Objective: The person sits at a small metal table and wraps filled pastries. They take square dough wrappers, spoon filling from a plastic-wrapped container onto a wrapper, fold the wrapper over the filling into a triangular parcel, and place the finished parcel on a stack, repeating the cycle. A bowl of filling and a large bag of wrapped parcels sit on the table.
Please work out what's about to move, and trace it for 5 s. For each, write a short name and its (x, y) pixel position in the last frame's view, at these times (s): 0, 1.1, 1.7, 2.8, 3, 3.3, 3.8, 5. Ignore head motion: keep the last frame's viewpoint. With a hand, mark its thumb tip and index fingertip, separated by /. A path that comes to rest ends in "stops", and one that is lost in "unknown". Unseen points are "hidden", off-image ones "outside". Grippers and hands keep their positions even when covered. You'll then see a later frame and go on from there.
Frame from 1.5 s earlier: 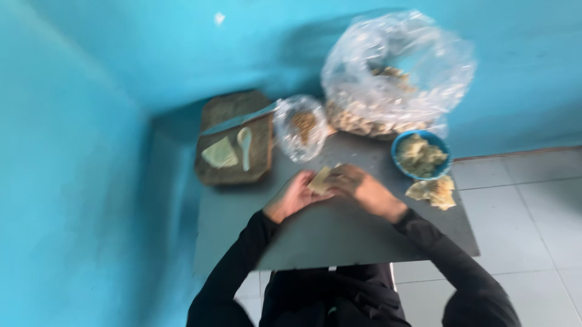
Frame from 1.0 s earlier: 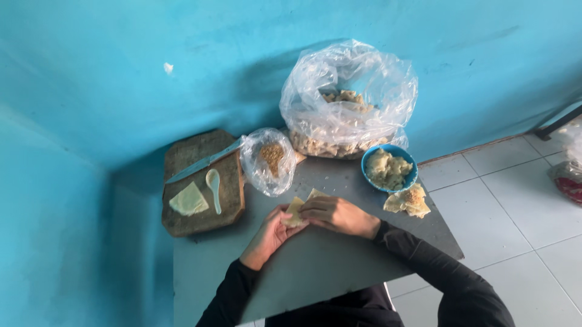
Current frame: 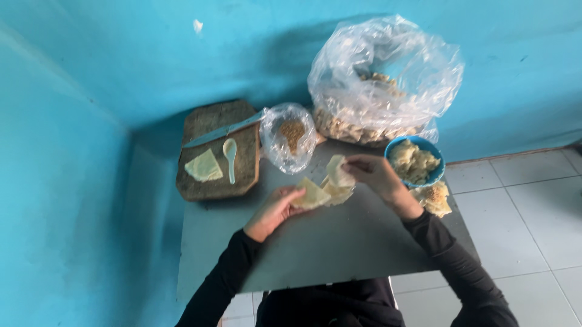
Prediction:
pale dough wrapper: (338, 170) (328, 200) (326, 198) (323, 201) (325, 201) (323, 201) (325, 202) hidden
left hand: (301, 192)/(309, 193) (291, 180)/(307, 181) (294, 180)/(307, 182) (291, 180)/(304, 180) (292, 179)/(304, 178) (292, 181)/(305, 181) (292, 181)/(305, 180) (316, 204)/(324, 199)
right hand: (348, 169)/(344, 162) (344, 213)/(336, 199) (344, 214)/(333, 200) (341, 213)/(335, 201) (348, 201)/(340, 193) (337, 219)/(334, 209) (340, 200)/(333, 195) (328, 192)/(325, 185)

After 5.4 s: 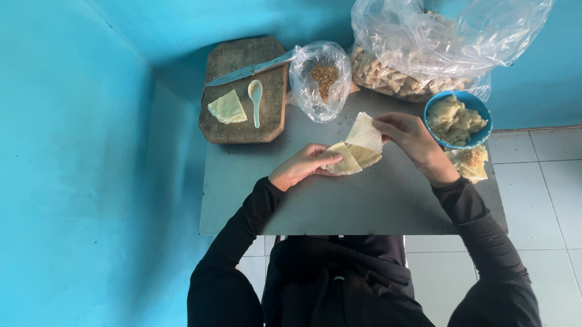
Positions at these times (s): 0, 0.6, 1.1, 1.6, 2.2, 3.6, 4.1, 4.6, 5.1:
thin stack of pale dough wrappers: (342, 159) (337, 148) (334, 144) (335, 142) (335, 142) (344, 149) stops
pale dough wrapper: (365, 134) (367, 143) (361, 154) (361, 153) (361, 154) (363, 160) stops
pale dough wrapper: hidden hidden hidden hidden hidden hidden hidden (354, 136) (383, 130)
left hand: (339, 157)/(345, 159) (330, 142)/(338, 144) (326, 137)/(333, 137) (327, 135)/(334, 136) (327, 136)/(334, 136) (331, 141)/(342, 147) (341, 150)/(352, 147) (340, 160)/(349, 149) (337, 153)/(346, 144)
right hand: (379, 126)/(372, 122) (383, 138)/(381, 125) (364, 178)/(361, 165) (373, 179)/(361, 161) (370, 182)/(361, 165) (362, 180)/(350, 159) (358, 152)/(355, 143) (366, 138)/(365, 129) (397, 125)/(392, 118)

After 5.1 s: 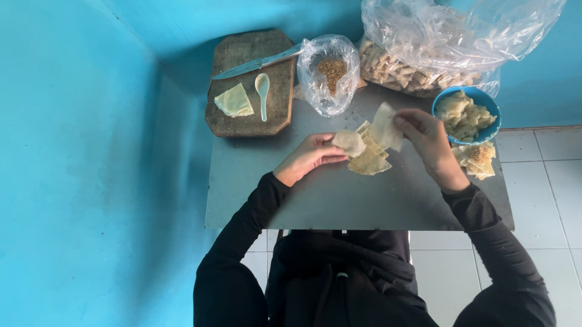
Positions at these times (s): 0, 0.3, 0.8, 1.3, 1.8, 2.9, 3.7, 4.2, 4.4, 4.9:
thin stack of pale dough wrappers: (348, 143) (338, 131) (339, 132) (339, 132) (354, 147) (366, 180) (373, 182) stops
pale dough wrapper: (387, 127) (369, 159) (367, 163) (367, 164) stops
left hand: (340, 149)/(349, 140) (329, 134)/(338, 129) (330, 136)/(339, 129) (330, 135)/(339, 129) (341, 149)/(350, 143) (354, 179)/(352, 175) (349, 184)/(354, 176) stops
right hand: (401, 121)/(396, 114) (383, 159)/(380, 143) (377, 190)/(366, 170) (377, 190)/(365, 172) (375, 175)/(375, 158) (372, 179)/(375, 173) (454, 138)/(446, 115) (455, 139)/(440, 128) (452, 144)/(440, 130) (417, 156)/(405, 146)

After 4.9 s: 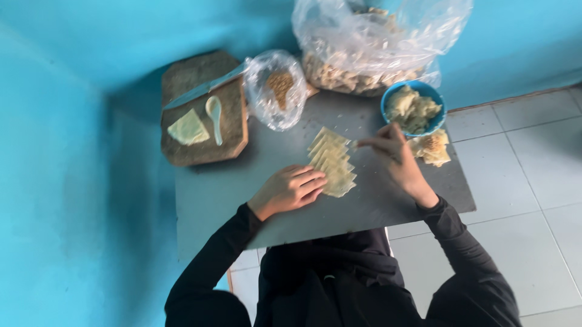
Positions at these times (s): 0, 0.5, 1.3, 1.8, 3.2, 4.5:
right hand: (377, 151)/(363, 144) (349, 176)/(333, 170) (357, 175)/(333, 159) (359, 181)/(331, 167) (353, 164)/(328, 150) (388, 140)/(391, 125)

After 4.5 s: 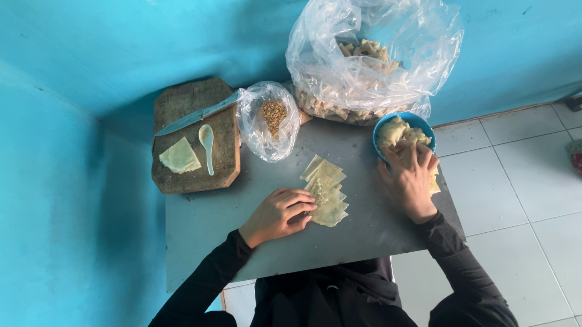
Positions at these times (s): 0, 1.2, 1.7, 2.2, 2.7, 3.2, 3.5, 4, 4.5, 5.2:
left hand: (309, 218)/(315, 208) (308, 198)/(316, 187) (305, 190)/(311, 180) (311, 176)/(306, 172) (312, 172)/(308, 170) (313, 171)/(310, 170) (311, 170)/(308, 169) (310, 171)/(306, 170) (309, 173)/(309, 171) (308, 182)/(313, 177)
right hand: (380, 163)/(384, 148) (378, 170)/(379, 156) (402, 168)/(407, 154) (399, 167)/(399, 160) (391, 168)/(395, 160) (389, 169)/(394, 161) (392, 167)/(397, 161) (393, 166)/(400, 161) (361, 180)/(347, 167) (347, 185)/(320, 158)

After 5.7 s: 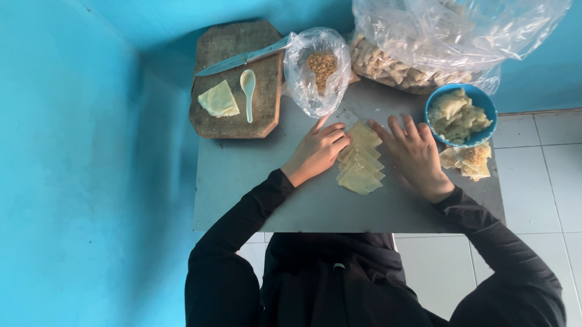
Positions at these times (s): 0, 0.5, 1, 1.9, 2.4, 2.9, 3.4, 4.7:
left hand: (336, 147)/(348, 141) (339, 144)/(347, 140) (339, 148)/(348, 141) (339, 151)/(347, 150) (337, 148)/(347, 147) (338, 148)/(347, 148) (337, 146)/(347, 146) (344, 175)/(351, 174)
right hand: (395, 148)/(373, 120) (438, 149)/(447, 138) (436, 153)/(437, 143) (389, 158)/(361, 137) (385, 143)/(369, 125) (383, 146)/(364, 128) (400, 140)/(381, 119) (399, 174)/(380, 157)

